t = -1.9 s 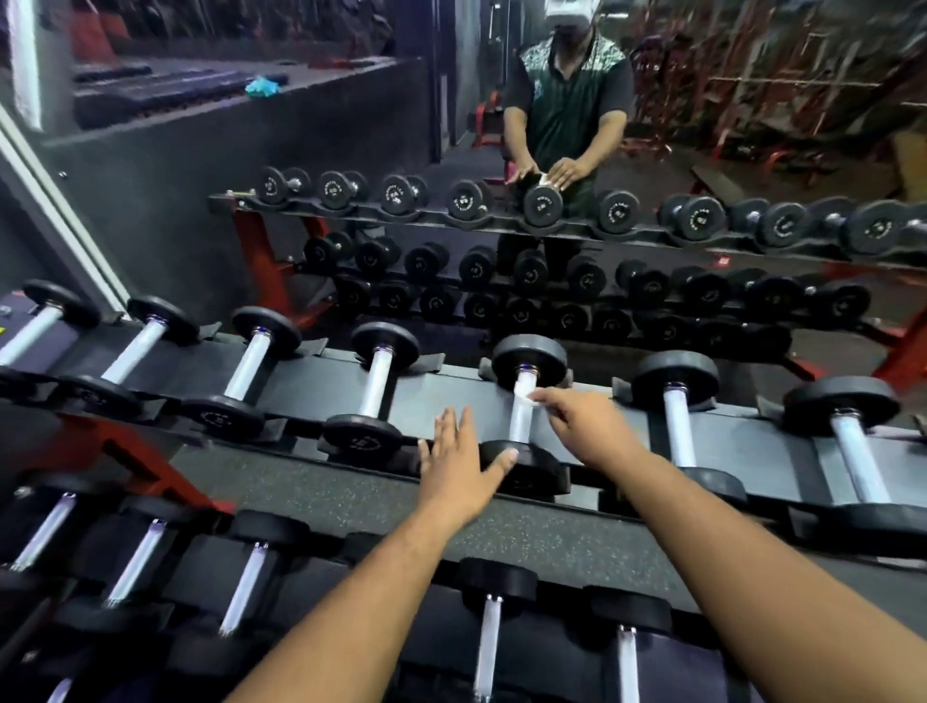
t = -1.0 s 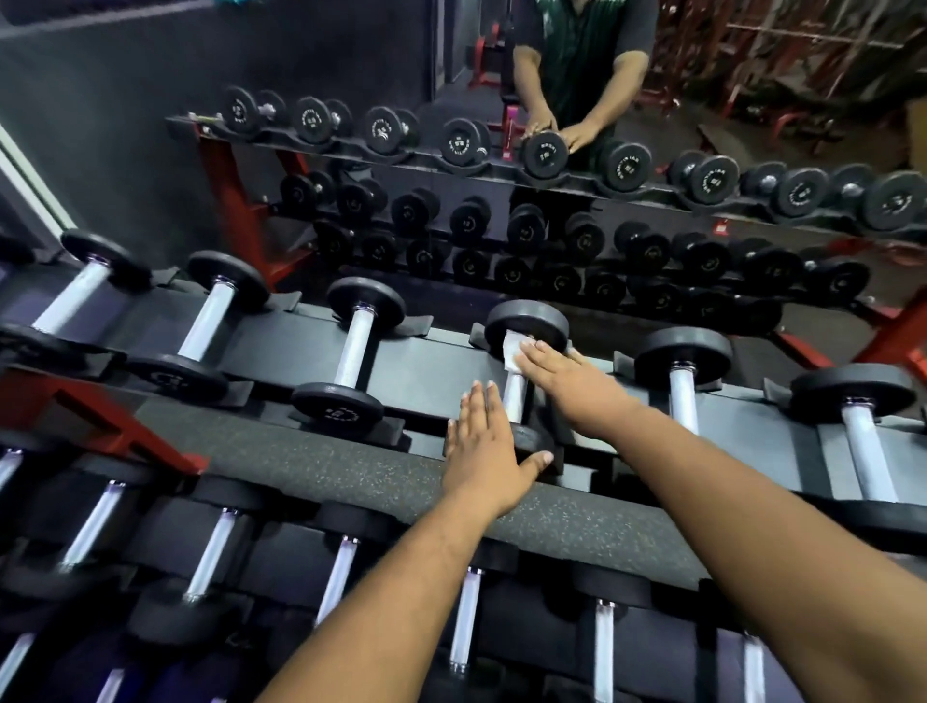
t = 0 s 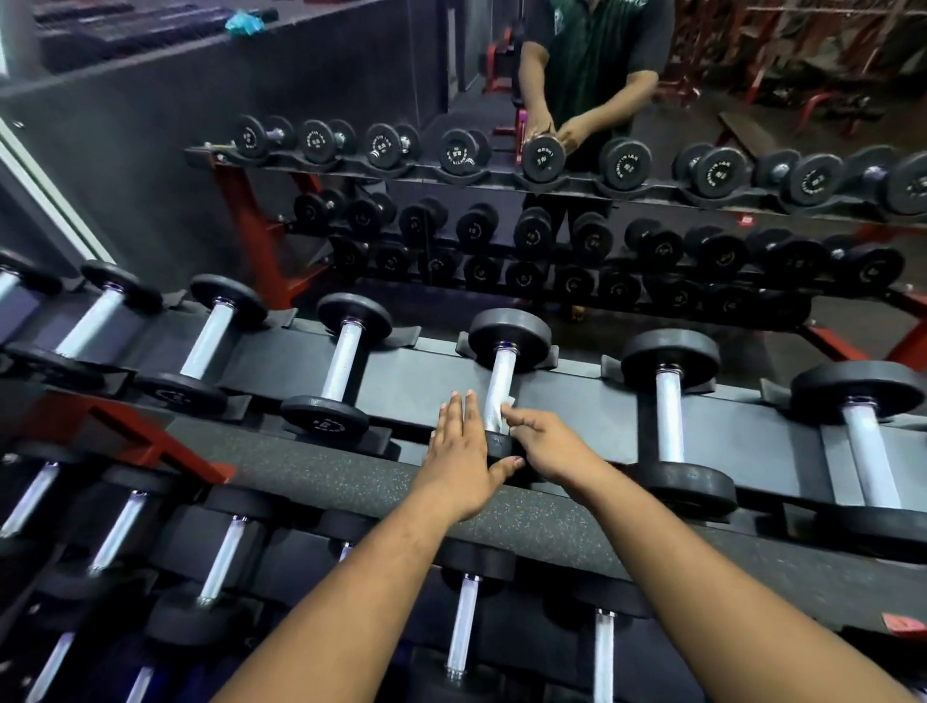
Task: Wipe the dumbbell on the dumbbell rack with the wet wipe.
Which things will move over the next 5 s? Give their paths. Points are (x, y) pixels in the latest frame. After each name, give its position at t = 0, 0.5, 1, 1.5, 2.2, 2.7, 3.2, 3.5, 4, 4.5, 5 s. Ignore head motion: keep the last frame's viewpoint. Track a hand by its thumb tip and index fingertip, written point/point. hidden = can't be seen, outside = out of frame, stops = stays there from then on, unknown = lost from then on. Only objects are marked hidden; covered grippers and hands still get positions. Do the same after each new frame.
white wet wipe: (505, 410) (503, 407) (505, 395) (507, 382) (512, 392) (496, 356) (492, 378) (496, 369) (502, 412) (511, 408) (511, 383)
right hand: (516, 431)/(493, 414) (504, 418)/(497, 423) (488, 365)/(488, 367) (483, 356)/(482, 363) (513, 406)/(500, 404) (518, 399)/(515, 391) (526, 417)/(486, 387) (525, 408)/(489, 382) (506, 428)/(490, 432) (496, 382)/(492, 387) (486, 345)/(487, 356)

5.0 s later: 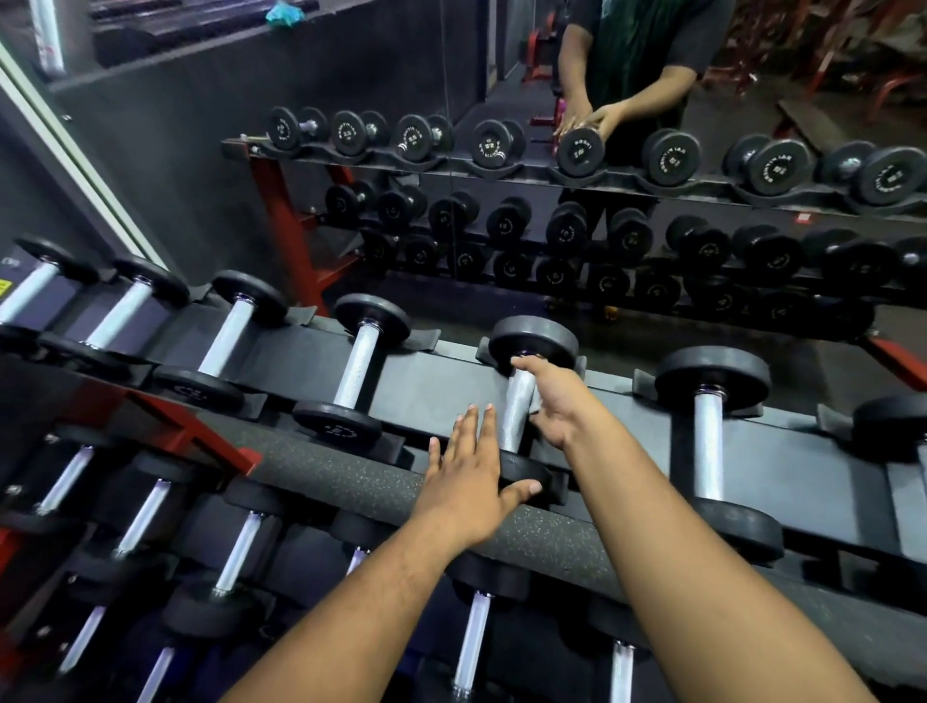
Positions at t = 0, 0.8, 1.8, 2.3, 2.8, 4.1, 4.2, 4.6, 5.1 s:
white wet wipe: (532, 399) (514, 425) (518, 365) (505, 419) (511, 418) (516, 391) (530, 396) (515, 412) (521, 374)
right hand: (505, 358)/(508, 367) (497, 404)/(498, 413) (523, 409)/(513, 383) (547, 449)/(500, 419) (542, 444)/(509, 408) (511, 372)/(507, 380) (513, 371)/(510, 379) (507, 396)/(500, 403) (534, 410)/(521, 384)

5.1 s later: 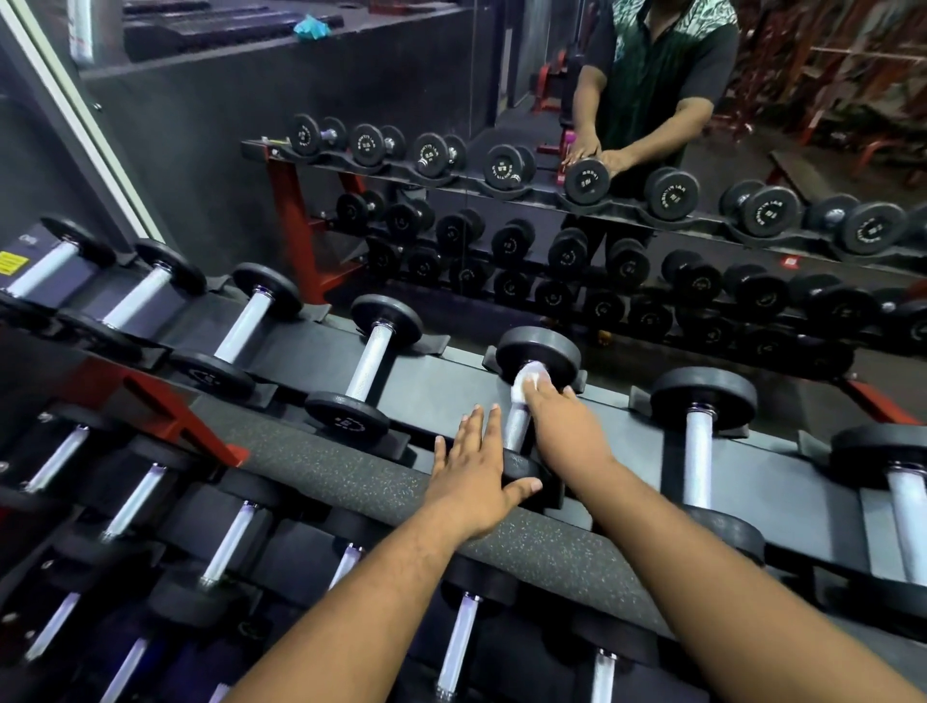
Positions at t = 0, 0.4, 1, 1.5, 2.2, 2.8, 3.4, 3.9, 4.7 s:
white wet wipe: (527, 381) (516, 386) (520, 432) (529, 426) (722, 454) (688, 463) (688, 439) (697, 474) (714, 467)
left hand: (537, 477)/(492, 402) (537, 477)/(491, 403) (537, 478)/(492, 403) (538, 477)/(493, 403) (683, 533)/(610, 448) (762, 544)/(693, 466) stops
right hand: (538, 416)/(526, 391) (529, 427)/(520, 411) (536, 454)/(513, 429) (510, 438)/(511, 447) (733, 467)/(715, 459) (737, 486)/(686, 448) (742, 486)/(686, 441) (743, 513)/(696, 466) (717, 470)/(698, 452)

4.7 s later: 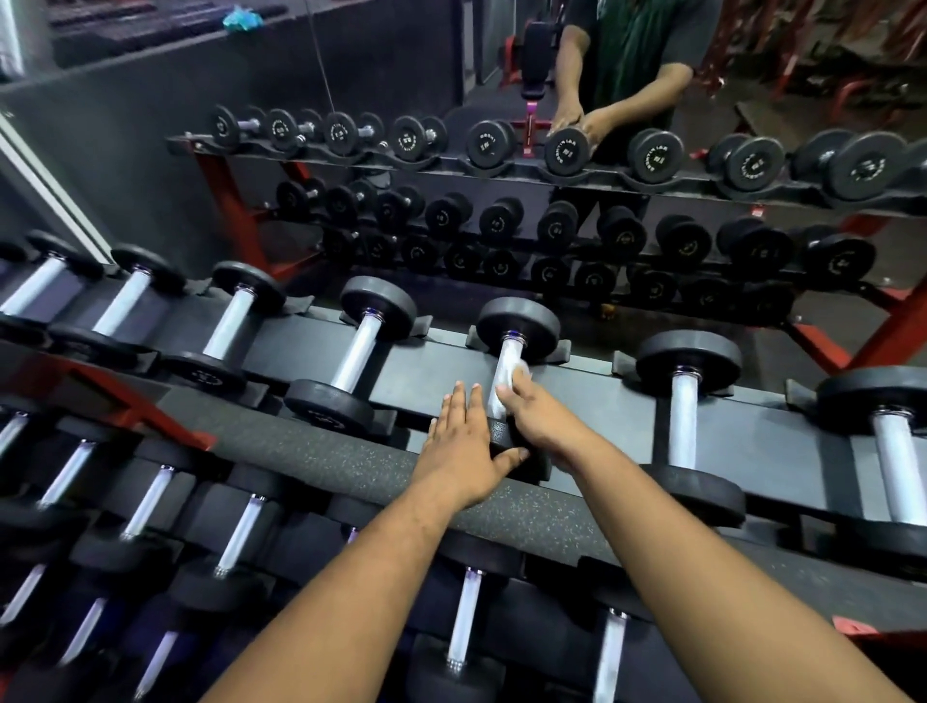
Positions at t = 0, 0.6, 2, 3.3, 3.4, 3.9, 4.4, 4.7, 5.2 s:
white wet wipe: (507, 386) (506, 400) (515, 403) (490, 395) (489, 379) (492, 397) (498, 369) (497, 375) (504, 361)
right hand: (500, 386)/(501, 376) (493, 398)/(488, 414) (494, 377)/(488, 391) (519, 396)/(491, 382) (506, 399)/(494, 383) (510, 414)/(491, 400) (507, 386)/(511, 378) (516, 399)/(488, 378) (520, 395)/(486, 375)

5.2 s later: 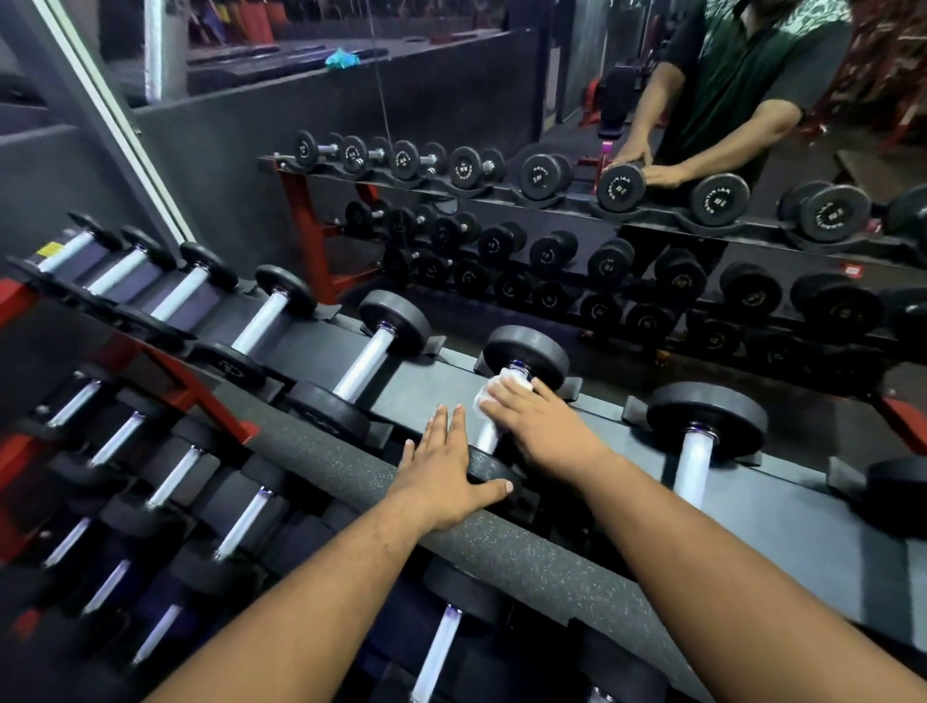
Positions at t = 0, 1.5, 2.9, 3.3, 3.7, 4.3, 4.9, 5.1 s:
white wet wipe: (501, 390) (510, 391) (497, 392) (500, 401) (498, 387) (493, 431) (495, 391) (494, 408)
right hand: (512, 427)/(480, 401) (492, 403)/(491, 381) (497, 379)/(495, 385) (495, 383)/(490, 387) (492, 367)/(487, 379) (493, 419)/(489, 421) (519, 418)/(503, 382) (505, 451)/(477, 432)

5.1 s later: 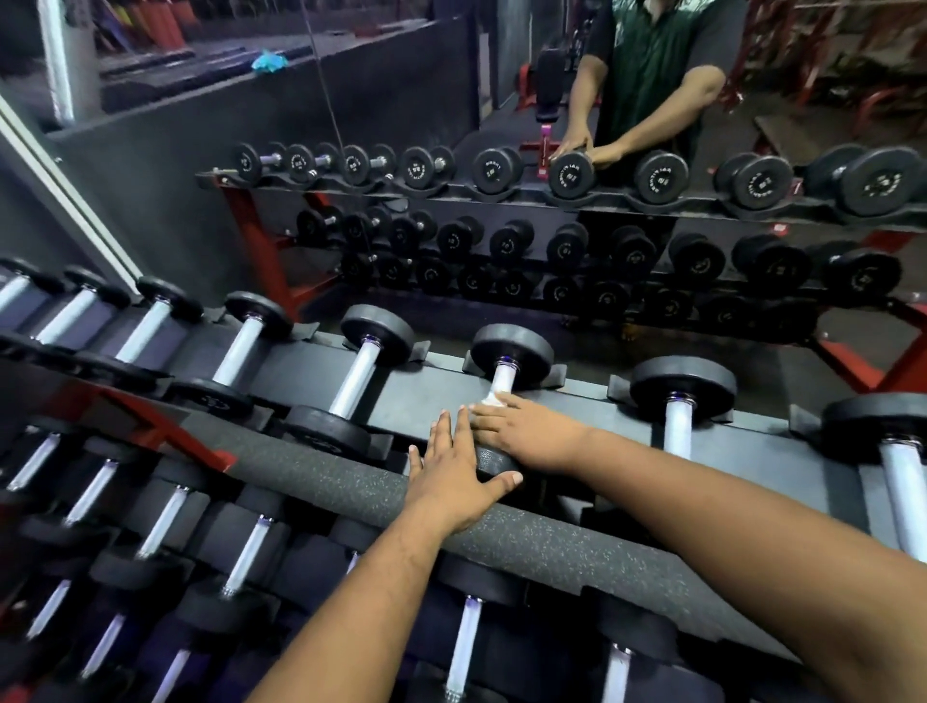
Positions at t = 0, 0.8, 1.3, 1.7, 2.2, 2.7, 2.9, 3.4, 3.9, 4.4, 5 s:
white wet wipe: (491, 404) (490, 431) (512, 417) (485, 419) (632, 424) (668, 460) (674, 420) (666, 437) (658, 452) (665, 455) (684, 423)
left hand: (518, 470)/(458, 403) (517, 469)/(458, 402) (515, 468)/(456, 400) (517, 468)/(457, 400) (595, 491)/(528, 416) (736, 533)/(648, 457) stops
right hand: (507, 444)/(477, 429) (481, 426)/(474, 426) (520, 425)/(502, 418) (510, 450)/(473, 432) (678, 449)/(642, 426) (709, 487)/(662, 460) (712, 465)/(667, 421) (711, 482)/(652, 455) (708, 479)/(649, 456) (691, 477)/(662, 439) (674, 447)/(664, 412)

